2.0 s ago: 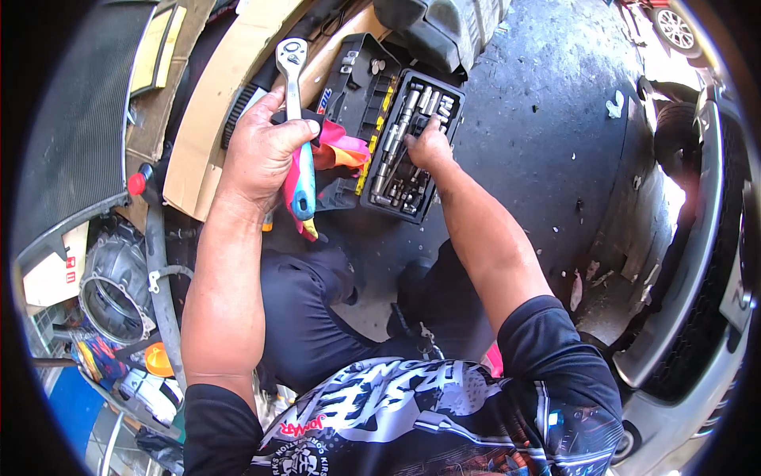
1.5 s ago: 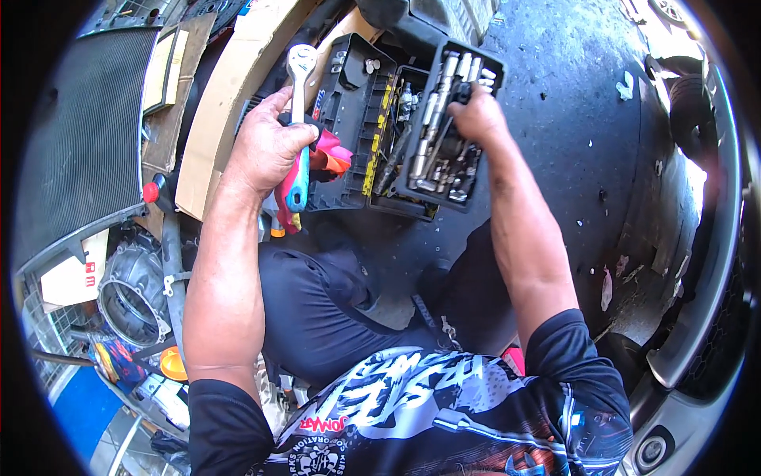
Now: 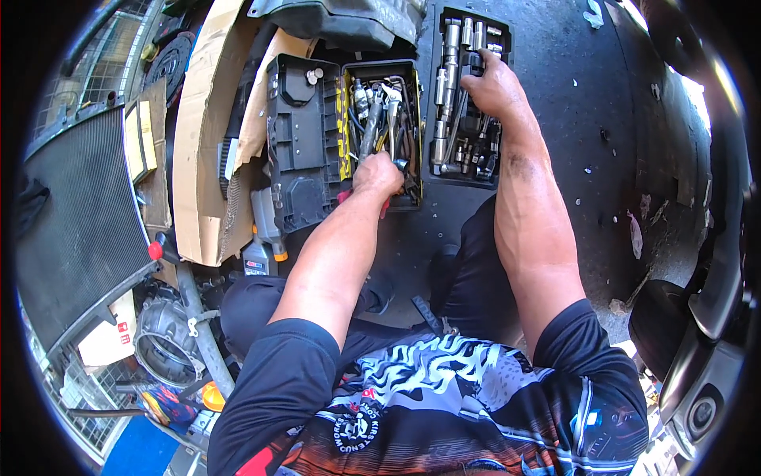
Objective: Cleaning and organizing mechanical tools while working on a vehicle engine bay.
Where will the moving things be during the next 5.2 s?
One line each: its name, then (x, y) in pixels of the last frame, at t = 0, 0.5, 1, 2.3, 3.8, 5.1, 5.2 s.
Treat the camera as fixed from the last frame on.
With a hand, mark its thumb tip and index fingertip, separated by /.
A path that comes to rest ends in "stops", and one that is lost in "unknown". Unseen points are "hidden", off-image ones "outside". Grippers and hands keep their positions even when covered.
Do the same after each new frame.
blue-handled ratchet wrench: (394, 133) (346, 144) (367, 151) (391, 133) (388, 142) stops
red cloth rag: (380, 207) (266, 124) (318, 141) (349, 183) (333, 164) (301, 253) (302, 252)
black tray of sockets: (470, 98) (479, 97) (485, 99) (480, 99) (477, 107) (456, 150) (456, 150)
black and yellow toolbox: (348, 137) (348, 137) (348, 137) (348, 137) (348, 137) (357, 154) (358, 151)
left hand: (393, 171)/(383, 163) (319, 142)/(326, 141) (365, 145)/(362, 138) (404, 162)/(401, 159) (359, 128)/(349, 115) (294, 228)/(284, 229) (297, 226)/(286, 227)
right hand: (466, 76)/(483, 51) (473, 75)/(492, 49) (481, 79)/(497, 52) (480, 84)/(493, 55) (476, 89)/(489, 63) (396, 134)/(386, 110) (373, 162)/(358, 144)

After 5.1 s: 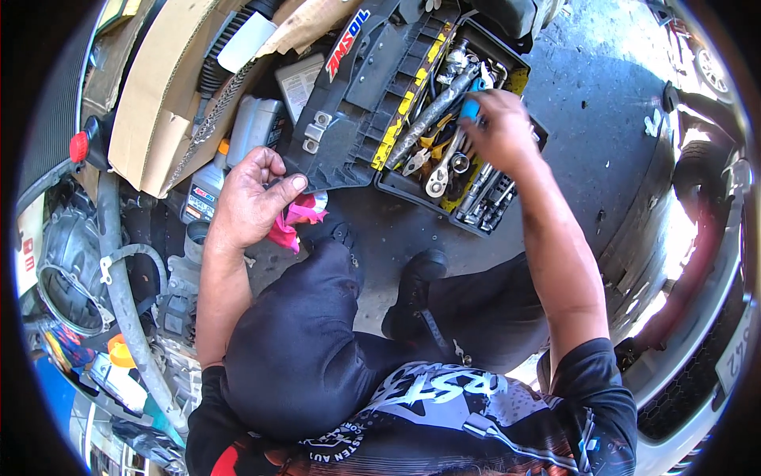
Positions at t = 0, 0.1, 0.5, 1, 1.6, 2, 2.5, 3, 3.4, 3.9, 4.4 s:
blue-handled ratchet wrench: (458, 137) (458, 137) (458, 137) (479, 121) (473, 127) (470, 139) (441, 167) stops
red cloth rag: (297, 220) (300, 218) (303, 219) (302, 218) (301, 216) (304, 218) (301, 215) (321, 215) (311, 207) (276, 224) (279, 216)
black and yellow toolbox: (416, 119) (421, 118) (421, 114) (420, 112) (419, 114) (417, 116) (422, 106) (418, 97) (408, 98) (391, 117) (386, 119)
long gray metal wrench: (430, 117) (430, 117) (440, 111) (462, 110) (462, 107) (472, 104) (409, 133) stops
left hand: (301, 181)/(281, 175) (306, 179)/(286, 173) (308, 182)/(285, 173) (303, 181)/(281, 174) (303, 182)/(279, 174) (304, 182)/(281, 172) (295, 187)/(272, 176) (329, 188)/(289, 140) (302, 171)/(276, 144) (260, 187)/(245, 154) (261, 180)/(246, 150)
right hand: (467, 123)/(470, 91) (424, 137)/(420, 107) (416, 165)/(412, 128) (445, 175)/(446, 144) (427, 186)/(428, 163) (461, 184)/(456, 157) (422, 191)/(422, 167) (515, 79)/(535, 81) (499, 84)/(500, 82) (497, 115)/(507, 110) (460, 120)/(474, 98)

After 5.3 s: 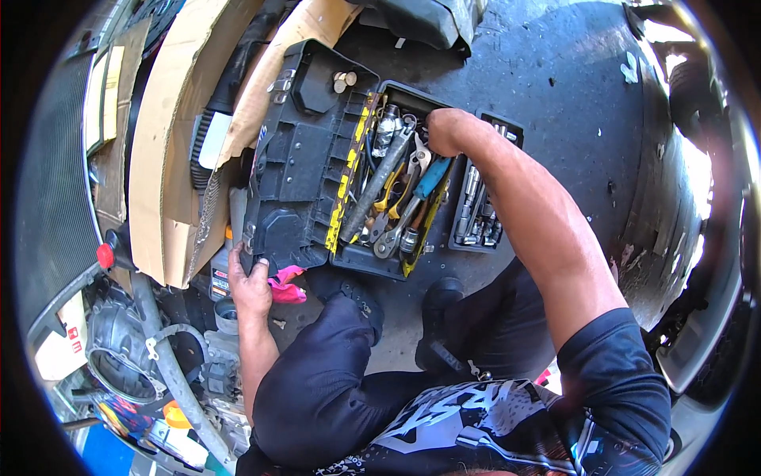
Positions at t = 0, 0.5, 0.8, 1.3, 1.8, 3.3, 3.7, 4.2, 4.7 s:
right hand: (442, 141)/(440, 141) (433, 127)/(435, 124) (429, 133)/(429, 129) (433, 131)/(429, 123) (456, 101)/(448, 103) (429, 123)/(432, 119) (415, 141)/(388, 124) (414, 140)/(385, 127) (412, 140)/(391, 134)

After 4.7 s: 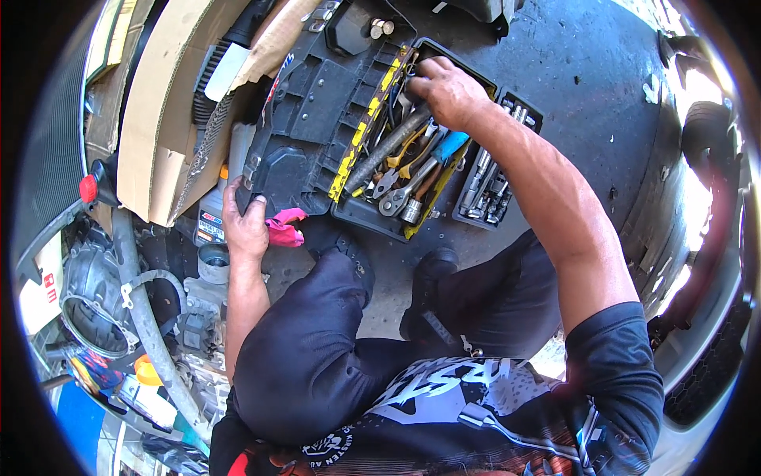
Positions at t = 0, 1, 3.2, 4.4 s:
red cloth rag: (284, 227) (286, 227) (344, 279) (319, 256)
black and yellow toolbox: (373, 125) (377, 126) (433, 142) (401, 146)
long gray metal wrench: (388, 145) (413, 158) hidden hidden
left hand: (257, 197)/(245, 176) (257, 197)/(245, 176) (357, 274)/(367, 238) (314, 235)/(308, 215)
right hand: (434, 102)/(414, 93) (440, 136)/(418, 132) (471, 207)/(456, 184) (449, 217)/(458, 206)

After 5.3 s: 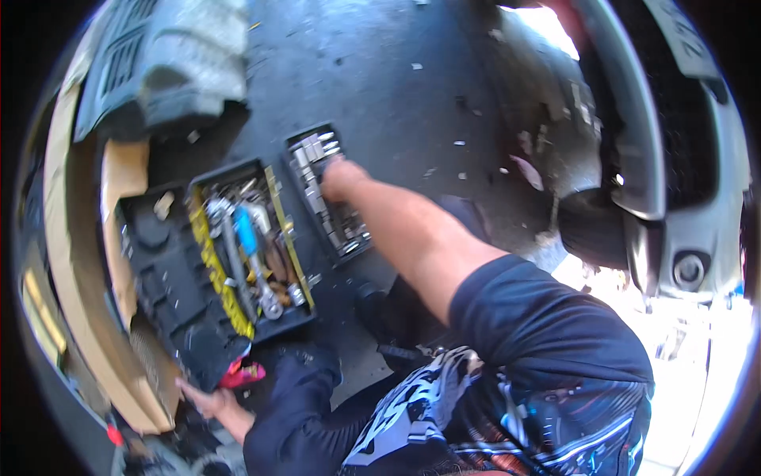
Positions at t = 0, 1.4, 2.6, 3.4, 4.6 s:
black tray of sockets: (332, 193) (258, 232) (255, 241) stops
left hand: (197, 378)/(178, 377) (182, 365)/(193, 340) (203, 368)/(207, 353) (195, 366)/(200, 349) (187, 362)/(196, 347)
right hand: (335, 183)/(338, 170) (249, 234)/(274, 227) (296, 177)/(296, 165) (286, 182)/(275, 172) (291, 199)/(289, 193)

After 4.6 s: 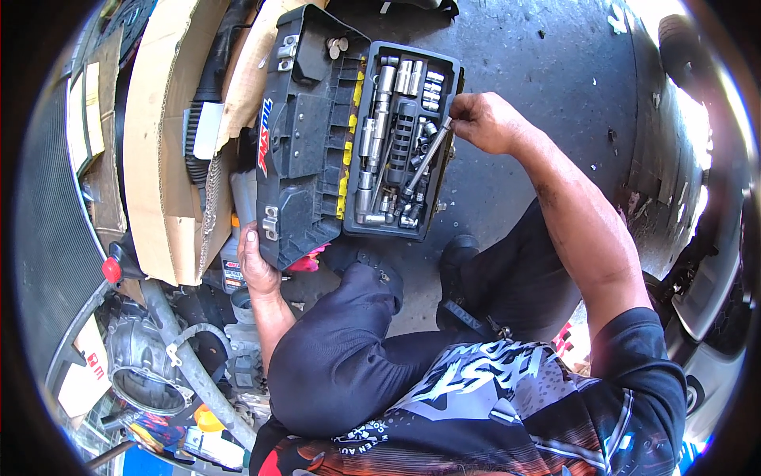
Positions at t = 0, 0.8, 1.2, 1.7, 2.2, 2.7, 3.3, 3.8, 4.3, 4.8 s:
red cloth rag: (307, 259) (345, 258) (344, 263) (343, 268) (348, 139) (330, 149) (327, 148) (332, 144) (333, 148) (330, 153)
black and yellow toolbox: (354, 140) (374, 142) (381, 143) (390, 144) (390, 144) (391, 142) (386, 148) (388, 145) (393, 143) (399, 146)
chrome socket extension bar: (428, 156) (441, 147) (447, 144) (441, 151) (437, 153) (432, 155) (430, 168) (427, 171) hidden hidden
left hand: (246, 230)/(264, 218) (299, 256)/(291, 240) (328, 260)/(309, 224) (339, 259)/(323, 220) (416, 191)/(424, 136) (420, 179)/(425, 109) (418, 185)/(427, 111) (418, 183)/(424, 110) (425, 184)/(434, 114) (428, 185)/(434, 115)
right hand: (459, 124)/(455, 116) (460, 163)/(455, 136) (449, 155)/(445, 130) (448, 159)/(445, 148) (456, 135)/(456, 136) (446, 164)/(451, 155) (442, 160)/(442, 165) (438, 162)/(438, 166) (443, 145)/(439, 143) (447, 119)/(446, 94)

